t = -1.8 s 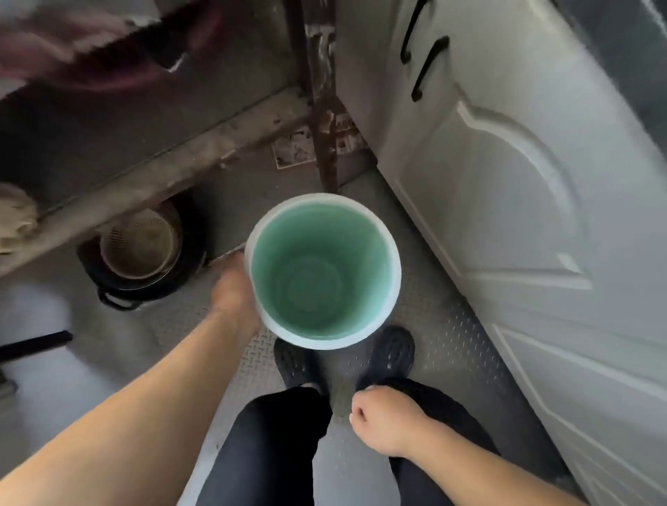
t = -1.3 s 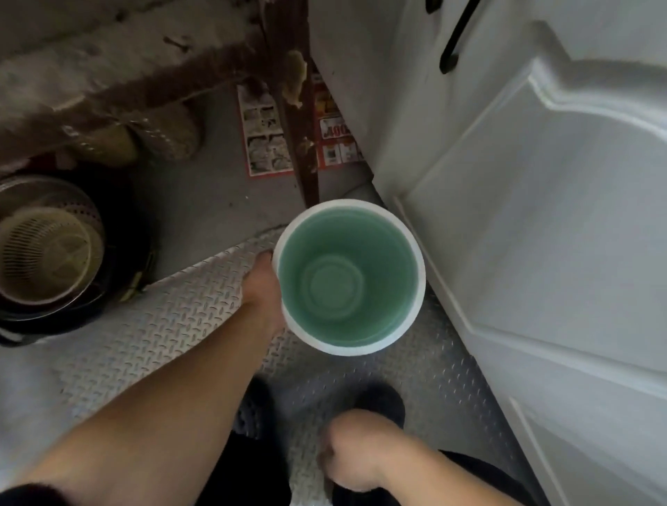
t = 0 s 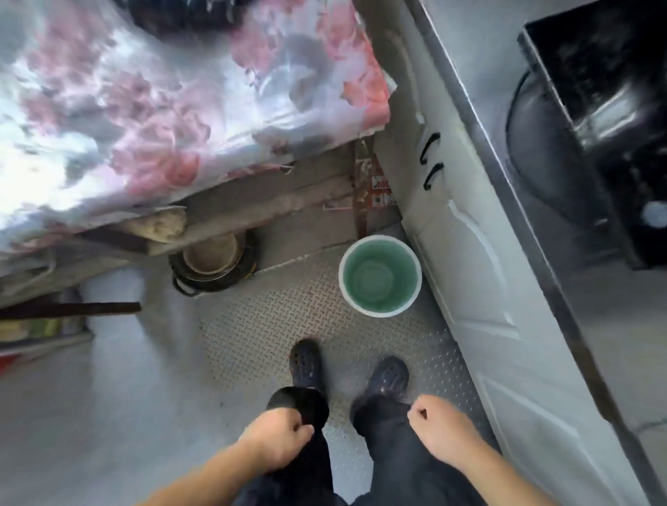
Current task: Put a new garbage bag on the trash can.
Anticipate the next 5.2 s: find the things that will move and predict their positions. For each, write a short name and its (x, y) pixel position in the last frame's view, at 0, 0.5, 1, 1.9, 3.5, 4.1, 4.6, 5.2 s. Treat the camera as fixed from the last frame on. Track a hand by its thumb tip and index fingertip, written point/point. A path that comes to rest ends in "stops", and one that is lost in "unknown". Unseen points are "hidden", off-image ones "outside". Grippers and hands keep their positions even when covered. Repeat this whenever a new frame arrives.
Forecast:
black plastic garbage bag: (188, 15) (188, 15) (188, 15) outside outside (379, 337) (369, 342) (382, 395)
left hand: (310, 423)/(288, 441) (225, 432)/(215, 447) (49, 364)/(22, 386) (112, 251)/(95, 266) outside (224, 230)/(252, 253) (192, 311)/(203, 313) (377, 374)/(372, 395)
right hand: (417, 410)/(420, 427) outside (323, 399)/(328, 419) outside unknown

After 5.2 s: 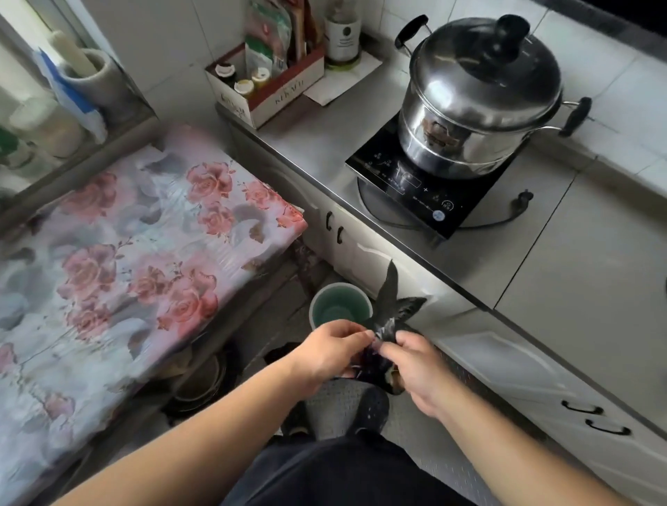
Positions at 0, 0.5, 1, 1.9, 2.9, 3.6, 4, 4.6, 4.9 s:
black plastic garbage bag: (379, 349) (387, 365) (380, 344) (356, 376) (357, 375) (351, 372) (350, 373) (354, 376) (356, 350)
left hand: (370, 333)/(374, 343) (389, 354)/(380, 359) (348, 334)/(360, 336) (278, 349)/(274, 350) (325, 371)/(319, 361) (255, 357)/(261, 351) (295, 339)/(276, 358) (309, 374)/(300, 362) (320, 351)/(314, 344)
right hand: (372, 346)/(374, 354) (376, 364)/(389, 372) (397, 348)/(410, 361) (423, 364)/(430, 367) (375, 335)/(369, 344) (441, 365)/(437, 363) (399, 355)/(403, 353) (392, 362)/(397, 372) (393, 334)/(392, 332)

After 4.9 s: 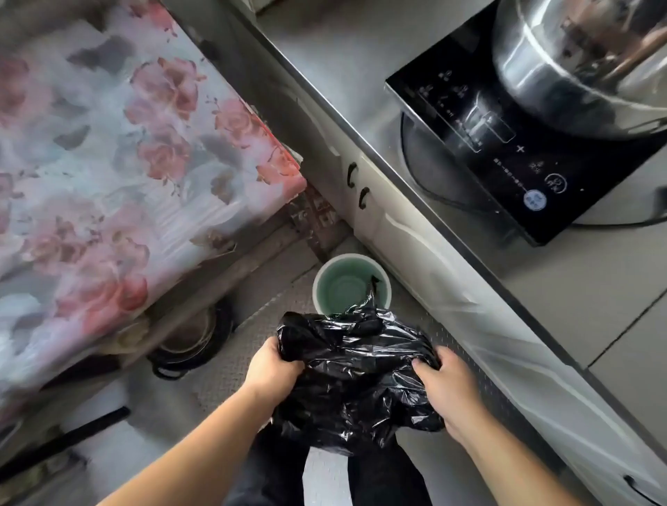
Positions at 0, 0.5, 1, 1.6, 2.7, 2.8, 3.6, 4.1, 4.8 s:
green trash can with white rim: (351, 284) (351, 284) (351, 284) (351, 284) (351, 284) (351, 284) (335, 276) (334, 290) (338, 291)
black plastic garbage bag: (354, 376) (351, 301) (351, 294) (354, 296) (353, 298) (353, 298) (346, 309) (344, 325) (343, 323)
left hand: (303, 367)/(298, 353) (319, 283)/(313, 287) (321, 280)/(311, 276) (324, 315)/(320, 312) (312, 314)/(314, 310) (309, 306)/(313, 303) (311, 280)/(318, 285) (305, 298)/(313, 303) (316, 292)/(319, 295)
right hand: (414, 363)/(412, 360) (387, 289)/(387, 299) (382, 286)/(385, 287) (386, 321)/(389, 321) (384, 317)/(380, 315) (387, 316)/(382, 311) (380, 300)/(379, 301) (371, 320)/(380, 307) (378, 296)/(374, 297)

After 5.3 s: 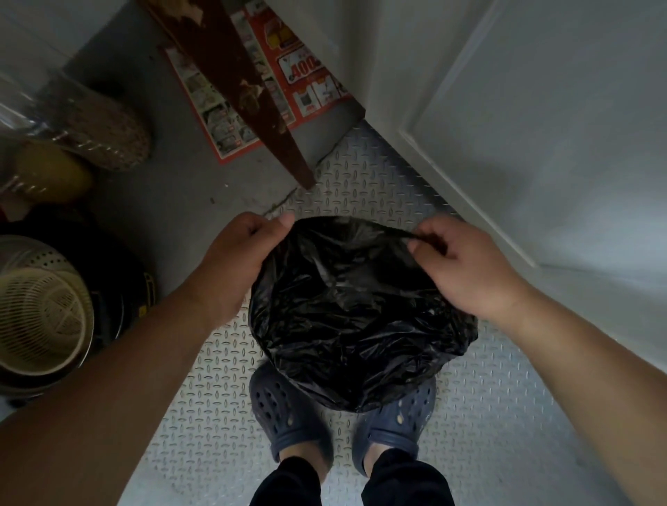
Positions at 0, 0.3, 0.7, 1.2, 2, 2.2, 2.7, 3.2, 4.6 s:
black plastic garbage bag: (360, 313) (358, 307) (358, 308) (363, 318) (359, 311) (352, 312) (356, 302) (354, 302) (354, 296)
left hand: (291, 216)/(279, 238) (301, 219)/(299, 238) (289, 228)/(299, 233) (297, 243)/(311, 253) (237, 271)/(244, 267) (301, 314)/(307, 301) (337, 319)/(343, 277) (338, 301)/(338, 268) (341, 317)/(347, 292)
right hand: (406, 241)/(405, 249) (400, 212)/(407, 221) (390, 222)/(394, 233) (409, 240)/(411, 248) (467, 278)/(460, 276) (409, 309)/(399, 301) (360, 302)/(353, 278) (348, 294)/(346, 274) (353, 299)/(351, 305)

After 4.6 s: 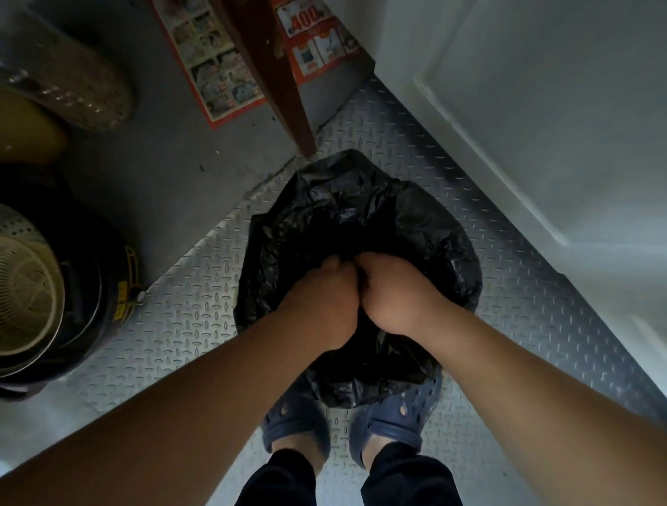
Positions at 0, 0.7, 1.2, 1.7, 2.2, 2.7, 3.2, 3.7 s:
black plastic garbage bag: (360, 273) (359, 283) (362, 287) (363, 290) (368, 273) (366, 275) (367, 277) (366, 283)
left hand: (345, 297)/(351, 269) (257, 252)/(226, 219) (260, 229)/(290, 235) (245, 263)/(266, 265) (259, 306)/(281, 296) (250, 325)/(279, 335) (255, 291)/(277, 303) (328, 204)/(332, 196)
right hand: (358, 277)/(356, 283) (390, 160)/(394, 173) (391, 184)/(393, 187) (420, 188)/(397, 210) (445, 266)/(423, 259) (464, 321)/(448, 321) (480, 292)/(462, 296) (434, 235)/(429, 224)

